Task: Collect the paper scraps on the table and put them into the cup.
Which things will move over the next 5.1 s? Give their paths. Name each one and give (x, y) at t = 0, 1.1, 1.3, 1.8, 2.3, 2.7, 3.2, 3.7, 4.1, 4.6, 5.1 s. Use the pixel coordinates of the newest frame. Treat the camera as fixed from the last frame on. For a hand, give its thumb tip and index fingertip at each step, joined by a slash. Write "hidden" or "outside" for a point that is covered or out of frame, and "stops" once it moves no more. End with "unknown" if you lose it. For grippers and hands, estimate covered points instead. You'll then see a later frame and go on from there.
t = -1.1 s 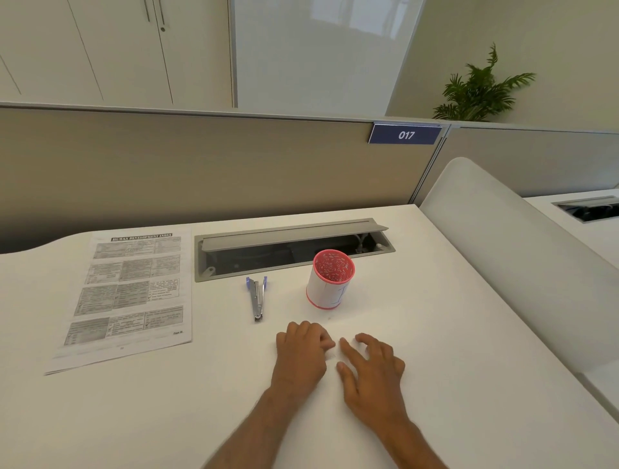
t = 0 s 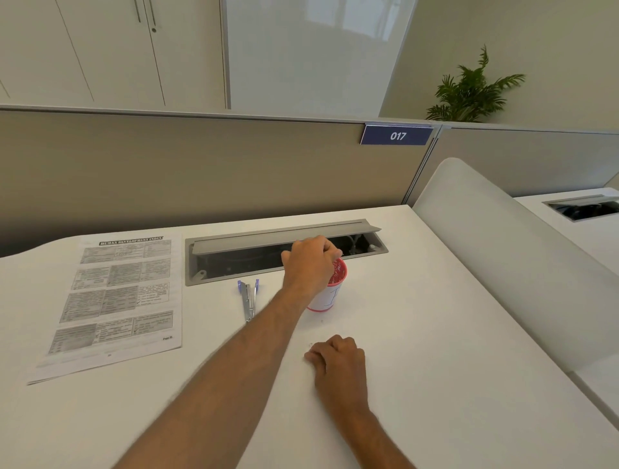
tiny paper scrap: (322, 321) (322, 321) (322, 321) (322, 321) (322, 321) (322, 321) (322, 321) (321, 352) (315, 356) (320, 350) (338, 259)
tiny paper scrap: (307, 357) (326, 331) (344, 291) (325, 268) hidden hidden hidden hidden hidden hidden hidden
left hand: (334, 247)/(333, 250) (328, 261)/(330, 248) (310, 279)/(309, 281) (313, 352)/(313, 346) (314, 352)/(311, 353) (324, 371)/(318, 362) (317, 372)/(318, 362) (302, 363)/(316, 358) (312, 369)/(316, 357) (333, 375)/(319, 359) (335, 355)/(330, 345)
right hand: (310, 356)/(310, 359) (333, 333)/(329, 337) (347, 291)/(348, 298) (327, 263)/(328, 262) (368, 310)/(354, 296) (349, 343)/(330, 330) (340, 346)/(325, 327) (322, 365)/(320, 350) (315, 356)/(313, 352) (329, 346)/(323, 354) (342, 258)/(340, 260)

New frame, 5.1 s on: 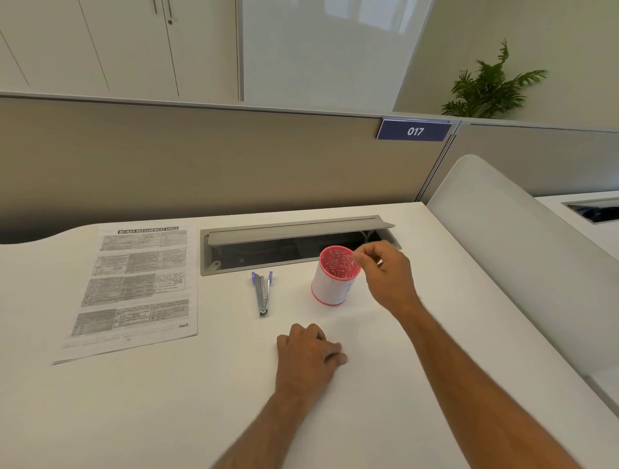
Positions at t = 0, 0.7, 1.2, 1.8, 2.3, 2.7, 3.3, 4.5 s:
tiny paper scrap: (340, 353) (340, 353) (340, 353) (340, 353) (340, 353) (340, 353) (329, 354) (321, 365)
left hand: (348, 348)/(342, 339) (335, 375)/(333, 370) (339, 360)/(335, 348) (329, 310)/(334, 311) (304, 335)/(305, 326) (300, 344)/(299, 331) (301, 344)/(301, 328) (300, 350)/(301, 325)
right hand: (357, 252)/(355, 255) (341, 248)/(337, 245) (366, 244)/(368, 240) (358, 371)/(354, 359) (340, 376)/(333, 358) (343, 381)/(336, 363) (332, 367)/(331, 350) (330, 355)/(329, 358)

